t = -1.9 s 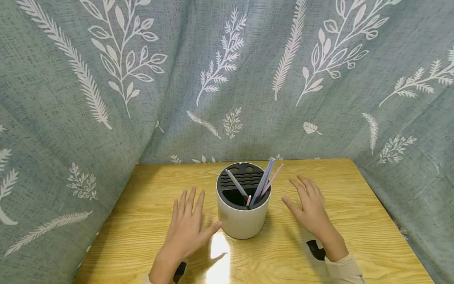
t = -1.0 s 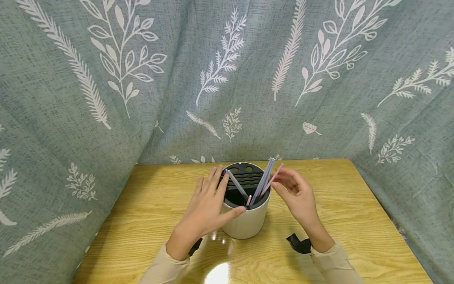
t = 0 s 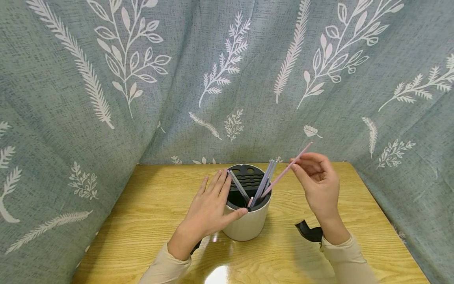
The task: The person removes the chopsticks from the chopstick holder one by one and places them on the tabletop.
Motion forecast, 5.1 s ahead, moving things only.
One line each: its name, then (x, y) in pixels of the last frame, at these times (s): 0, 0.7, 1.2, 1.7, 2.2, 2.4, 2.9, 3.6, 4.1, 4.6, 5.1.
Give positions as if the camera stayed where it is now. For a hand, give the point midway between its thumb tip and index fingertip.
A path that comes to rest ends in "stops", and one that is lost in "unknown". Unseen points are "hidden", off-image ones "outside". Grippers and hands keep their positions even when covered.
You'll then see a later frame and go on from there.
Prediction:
pink straw-like chopstick: (287, 170) (302, 188) (290, 204) (288, 209) stops
blue straw-like chopstick: (264, 184) (264, 184) (264, 184) (264, 184) (264, 184) (264, 184) (264, 184) (270, 182) (290, 167) (314, 169) (297, 199)
right hand: (290, 162) (301, 165) (281, 181) (279, 186) (282, 182) (281, 175) (273, 179) (271, 174) (296, 155) (318, 152) (292, 176)

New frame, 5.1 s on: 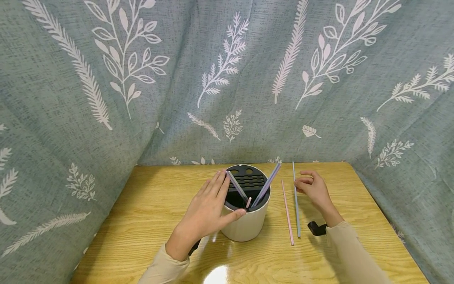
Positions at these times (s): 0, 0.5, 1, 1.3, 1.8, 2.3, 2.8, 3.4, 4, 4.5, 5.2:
blue straw-like chopstick: (296, 200) (290, 209) (287, 211) stops
green straw-like chopstick: hidden hidden hidden hidden (267, 185) (266, 184) (276, 175) (317, 161) (300, 199) (293, 205) (287, 211)
right hand: (291, 176) (283, 185) (283, 186) (282, 177) (274, 175) (267, 176) (281, 165) (328, 150) (297, 174) (286, 181) (285, 177)

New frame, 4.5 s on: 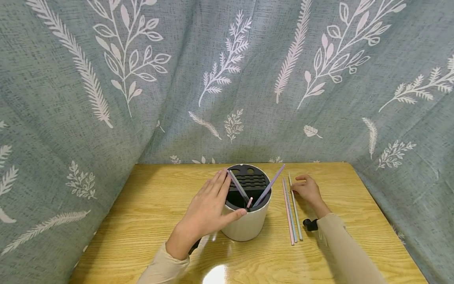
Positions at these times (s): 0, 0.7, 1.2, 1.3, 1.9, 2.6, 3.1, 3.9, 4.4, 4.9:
purple straw-like chopstick: (270, 185) (270, 185) (270, 185) (270, 185) (269, 184) (291, 166) (317, 168) (299, 201) (296, 208) (295, 215)
right hand: (287, 181) (286, 177) (275, 177) (272, 180) (272, 175) (304, 151) (328, 147) (291, 175) (287, 183) (288, 172)

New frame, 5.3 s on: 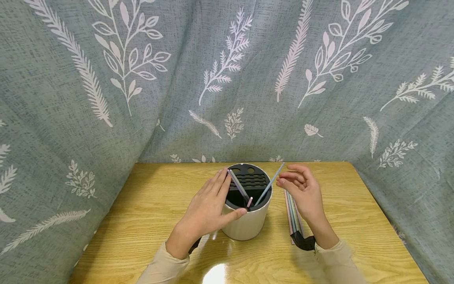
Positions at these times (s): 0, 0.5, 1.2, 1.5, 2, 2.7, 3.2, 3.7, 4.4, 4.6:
blue straw-like chopstick: (270, 185) (269, 185) (292, 168) (314, 164) (311, 183) (301, 201) (297, 208) stops
right hand: (278, 173) (270, 177) (306, 153) (328, 147) (311, 158) (292, 174) (288, 181) (287, 173) (250, 195) (246, 197)

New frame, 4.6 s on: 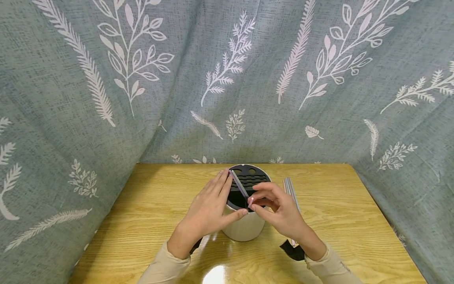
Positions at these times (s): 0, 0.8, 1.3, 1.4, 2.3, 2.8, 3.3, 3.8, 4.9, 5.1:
pink straw-like chopstick: (250, 203) (299, 170) (325, 166) (320, 174) (302, 205) stops
green straw-like chopstick: (240, 185) (240, 185) (240, 185) (240, 185) (240, 185) (240, 185) (240, 185) (240, 185) (317, 156) (313, 165)
right hand: (247, 197) (309, 160) (329, 151) (320, 155) (292, 182) (291, 179) (264, 171) (236, 180) (322, 146) (315, 150)

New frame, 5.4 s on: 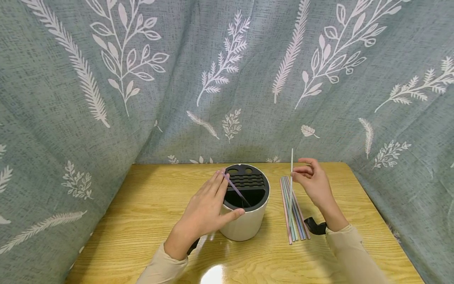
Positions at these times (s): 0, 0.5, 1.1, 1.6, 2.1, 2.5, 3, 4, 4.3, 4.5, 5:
green straw-like chopstick: (291, 188) (282, 204) (282, 211) stops
purple straw-like chopstick: (236, 188) (236, 188) (236, 188) (236, 188) (236, 188) (232, 184) (257, 173) (311, 193) (305, 202) (304, 206) (303, 208)
right hand: (288, 166) (275, 181) (277, 185) (268, 168) (235, 178) (228, 181) (258, 158) (305, 168) (297, 178) (293, 181) (291, 184)

